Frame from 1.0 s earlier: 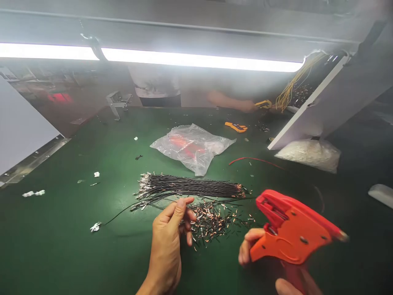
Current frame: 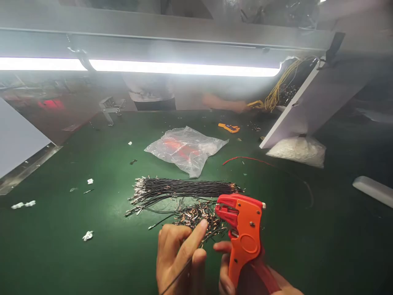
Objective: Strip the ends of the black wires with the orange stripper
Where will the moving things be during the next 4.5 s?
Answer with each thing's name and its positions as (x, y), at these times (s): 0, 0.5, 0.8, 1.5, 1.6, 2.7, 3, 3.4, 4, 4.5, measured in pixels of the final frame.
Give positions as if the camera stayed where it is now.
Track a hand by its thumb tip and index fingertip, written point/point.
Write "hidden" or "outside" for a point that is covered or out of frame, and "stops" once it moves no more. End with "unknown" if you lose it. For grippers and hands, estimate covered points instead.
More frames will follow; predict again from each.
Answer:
orange and red wire stripper: (247, 241) (243, 245) (240, 245) (241, 249) (240, 247) (259, 231) (259, 245) (274, 217) (275, 205) (256, 214)
single black wire: (173, 281) outside outside outside outside (212, 282) (198, 284) (194, 280) (193, 270) (167, 258)
left hand: (199, 251)/(203, 229) (222, 262)/(225, 277) (221, 256)/(228, 274) (225, 261)/(226, 283) (225, 261)/(225, 284) (218, 252)/(223, 271) (216, 249)/(219, 269) (209, 242)/(219, 253) (209, 263)/(220, 232) (195, 225)/(203, 215)
right hand: (260, 277)/(215, 247) outside/(219, 278) outside (242, 287)/(231, 293) (243, 282)/(231, 289) (274, 271)/(237, 238) (276, 286)/(234, 250) (284, 245)/(243, 220) (283, 214)/(257, 198) (266, 233)/(236, 224)

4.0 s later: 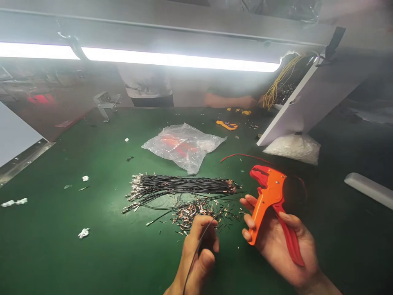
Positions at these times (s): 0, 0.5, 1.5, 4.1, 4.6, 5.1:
orange and red wire stripper: (271, 200) (253, 209) (235, 222) hidden hidden (242, 259)
single black wire: (192, 264) (165, 253) (160, 211) (157, 227) (156, 223) (156, 218)
left hand: (207, 257)/(218, 227) (193, 220)/(202, 211) (198, 207)/(199, 212) (197, 223)/(199, 233) (200, 220)/(196, 235) (195, 217)/(188, 231)
right hand: (279, 208)/(255, 194) (263, 227)/(233, 219) (250, 260)/(216, 236) unknown

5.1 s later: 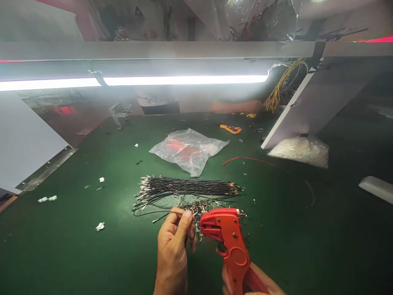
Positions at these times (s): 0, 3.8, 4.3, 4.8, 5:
orange and red wire stripper: (237, 255) hidden (252, 217) (219, 260) (215, 258)
single black wire: (160, 212) (146, 242) (143, 237) (151, 245) (153, 235)
left hand: (193, 212)/(188, 225) (196, 218)/(199, 234) (186, 213)/(184, 218) (196, 221)/(200, 225) (198, 222)/(200, 224)

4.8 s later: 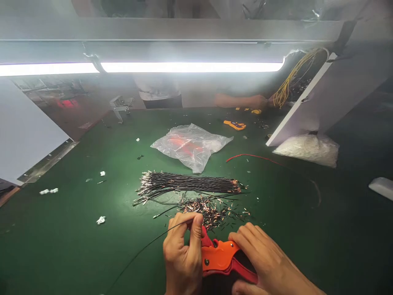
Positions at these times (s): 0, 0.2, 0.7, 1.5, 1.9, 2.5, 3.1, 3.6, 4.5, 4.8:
orange and red wire stripper: (221, 259) (217, 258) (202, 263) stops
single black wire: (150, 243) (153, 232) (161, 220) (205, 266) (208, 266) (215, 267) (185, 265) (196, 267) (162, 221) (154, 246)
left hand: (198, 219)/(202, 223) (200, 220)/(202, 222) (204, 214)/(205, 220) (219, 236)/(227, 236) (220, 236)/(229, 237) (220, 236)/(230, 241) (207, 227)/(211, 245) (210, 229)/(213, 251) (184, 214)/(188, 227) (176, 216)/(183, 232)
right hand: (229, 288)/(227, 245) (228, 275)/(226, 242) (232, 241)/(227, 233) (234, 219)/(229, 223) (234, 220)/(231, 226) (230, 220)/(227, 224) (226, 210)/(224, 214) (224, 237)/(215, 231) (220, 283)/(212, 235) outside/(218, 236)

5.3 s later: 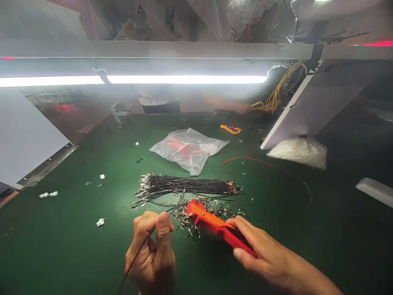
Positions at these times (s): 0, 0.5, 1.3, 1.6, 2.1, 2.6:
orange and red wire stripper: (215, 225) (228, 216) (231, 220) (234, 212) (248, 204) (247, 211)
single black wire: (135, 258) (163, 265) (180, 274) (185, 273) (247, 256) (238, 259)
left hand: (165, 218)/(171, 227) (181, 228)/(189, 242) (194, 234)/(199, 259) (199, 234)/(205, 259) (240, 252)/(242, 268) (236, 249)/(230, 266)
right hand: (235, 252)/(224, 238) (250, 254)/(221, 237) (238, 250)/(216, 238) (246, 258)/(219, 232) (252, 251)/(224, 214) (250, 262)/(220, 227)

